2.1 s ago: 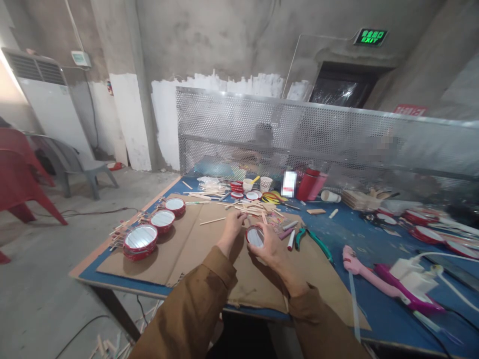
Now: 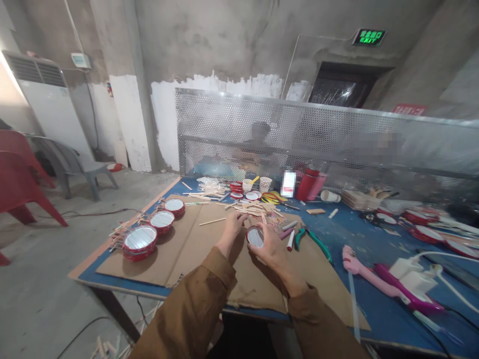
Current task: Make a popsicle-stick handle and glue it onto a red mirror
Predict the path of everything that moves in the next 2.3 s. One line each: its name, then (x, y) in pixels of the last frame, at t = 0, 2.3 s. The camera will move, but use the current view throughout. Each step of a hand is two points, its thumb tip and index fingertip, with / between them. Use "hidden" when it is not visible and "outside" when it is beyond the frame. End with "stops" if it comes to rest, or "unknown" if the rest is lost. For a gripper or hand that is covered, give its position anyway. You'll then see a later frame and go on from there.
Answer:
left hand: (246, 215)/(246, 222) (236, 197)/(243, 204)
right hand: (252, 242)/(253, 224) (237, 203)/(235, 212)

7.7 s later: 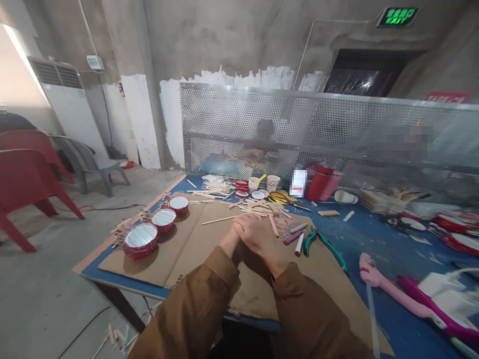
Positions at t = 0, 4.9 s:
right hand: (235, 223)/(232, 227) (249, 205)/(247, 212)

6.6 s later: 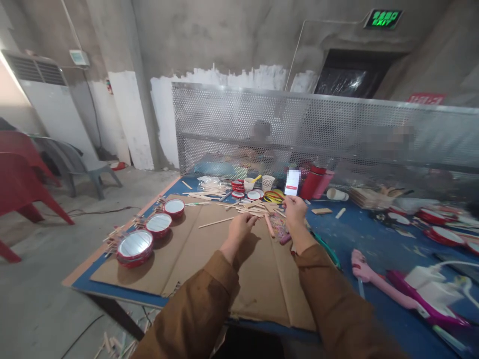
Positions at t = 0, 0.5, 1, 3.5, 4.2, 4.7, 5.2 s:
small round red mirror: (255, 195) (253, 194) (254, 192) (259, 231) (265, 230) (267, 239) (261, 227)
left hand: (255, 216)/(255, 225) (260, 223)/(260, 228) (262, 221)/(263, 227) (256, 221)/(257, 221) (269, 220)/(268, 219) (272, 231)/(269, 231) (259, 219)/(259, 221)
right hand: (284, 196)/(281, 200) (260, 196)/(257, 196) (262, 195)/(259, 197) (287, 224)/(286, 225) (264, 222)/(262, 222) (272, 209)/(274, 218) (268, 219)/(270, 224)

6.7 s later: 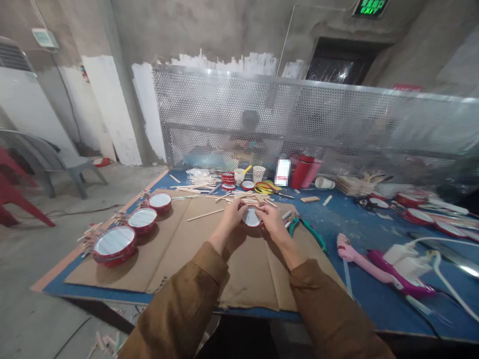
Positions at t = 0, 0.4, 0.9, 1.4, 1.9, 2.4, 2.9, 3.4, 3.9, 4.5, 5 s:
small round red mirror: (252, 216) (249, 224) (247, 222) (254, 228) (252, 225) (249, 227) (249, 229) (251, 226) (252, 237) (251, 227) (250, 228)
left hand: (246, 207)/(247, 208) (248, 213)/(248, 214) (247, 211)/(246, 214) (258, 216)/(258, 216) (259, 215)/(256, 215) (259, 220)/(254, 220) (259, 221)/(255, 219) (260, 217)/(252, 211) (260, 231)/(253, 226) (257, 217)/(253, 212) (258, 221)/(253, 217)
right hand: (255, 210)/(253, 212) (263, 210)/(264, 217) (265, 227)/(266, 231) (261, 208)/(262, 213) (255, 211)/(256, 213) (256, 208)/(259, 210) (248, 213)/(251, 213) (251, 208)/(255, 210) (251, 210)/(255, 213) (251, 213)/(255, 216) (251, 213)/(256, 218)

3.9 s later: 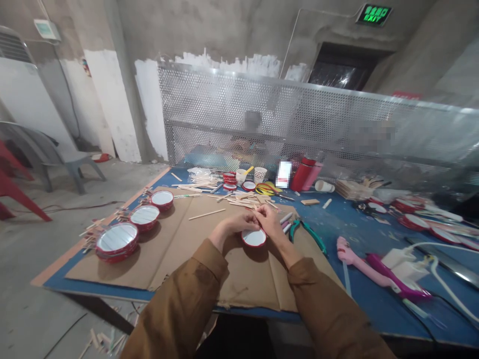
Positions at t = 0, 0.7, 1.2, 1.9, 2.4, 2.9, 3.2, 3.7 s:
small round red mirror: (254, 237) (253, 227) (252, 228) (257, 227) (252, 217) (245, 210) (245, 208) (234, 204)
left hand: (262, 231)/(255, 227) (259, 218)/(255, 212) (259, 221)/(254, 218) (264, 218)/(257, 216) (249, 209)/(247, 208) (239, 202)/(238, 202) (237, 200)/(237, 200) (231, 195)/(231, 196)
right hand: (253, 210)/(257, 214) (253, 214)/(257, 217) (253, 213)/(257, 219) (268, 202)/(275, 208) (257, 209)/(262, 214) (244, 221)/(250, 224) (242, 220)/(249, 224) (247, 214)/(251, 216)

